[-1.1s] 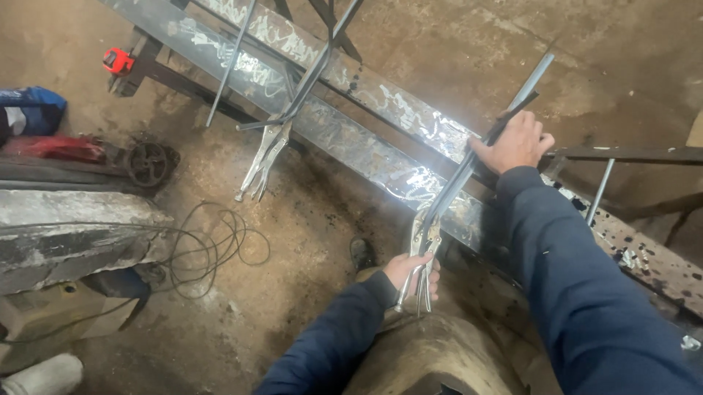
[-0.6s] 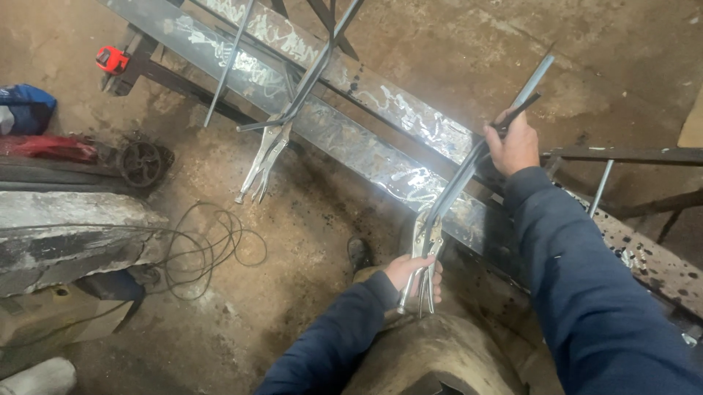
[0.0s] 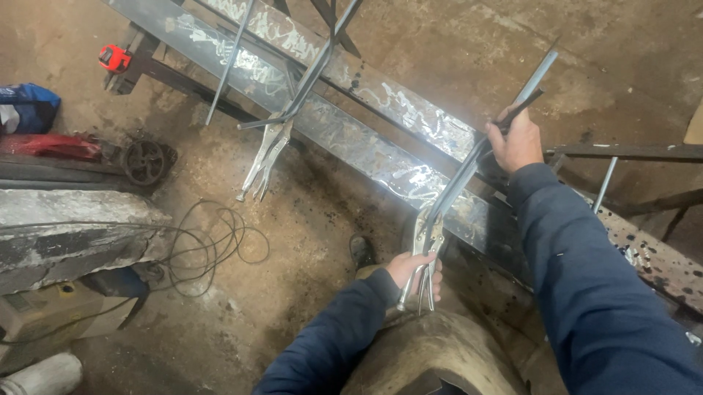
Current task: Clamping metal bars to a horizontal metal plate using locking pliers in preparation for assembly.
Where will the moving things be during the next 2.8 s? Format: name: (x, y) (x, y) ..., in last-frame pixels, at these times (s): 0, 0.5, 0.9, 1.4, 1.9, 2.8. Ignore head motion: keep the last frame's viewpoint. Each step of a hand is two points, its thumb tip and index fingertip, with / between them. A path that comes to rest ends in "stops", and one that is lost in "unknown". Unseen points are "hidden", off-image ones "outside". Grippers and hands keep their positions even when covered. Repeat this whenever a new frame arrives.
left hand: (433, 255)/(440, 268) (435, 252)/(435, 267) (434, 258)/(432, 271) (427, 259)/(435, 271) (426, 264)/(435, 269) (402, 267)/(409, 271)
right hand: (489, 124)/(505, 114) (490, 124)/(505, 114) (495, 135)/(519, 117) (525, 161)/(538, 151) (514, 165)/(530, 156) (506, 171)/(519, 160)

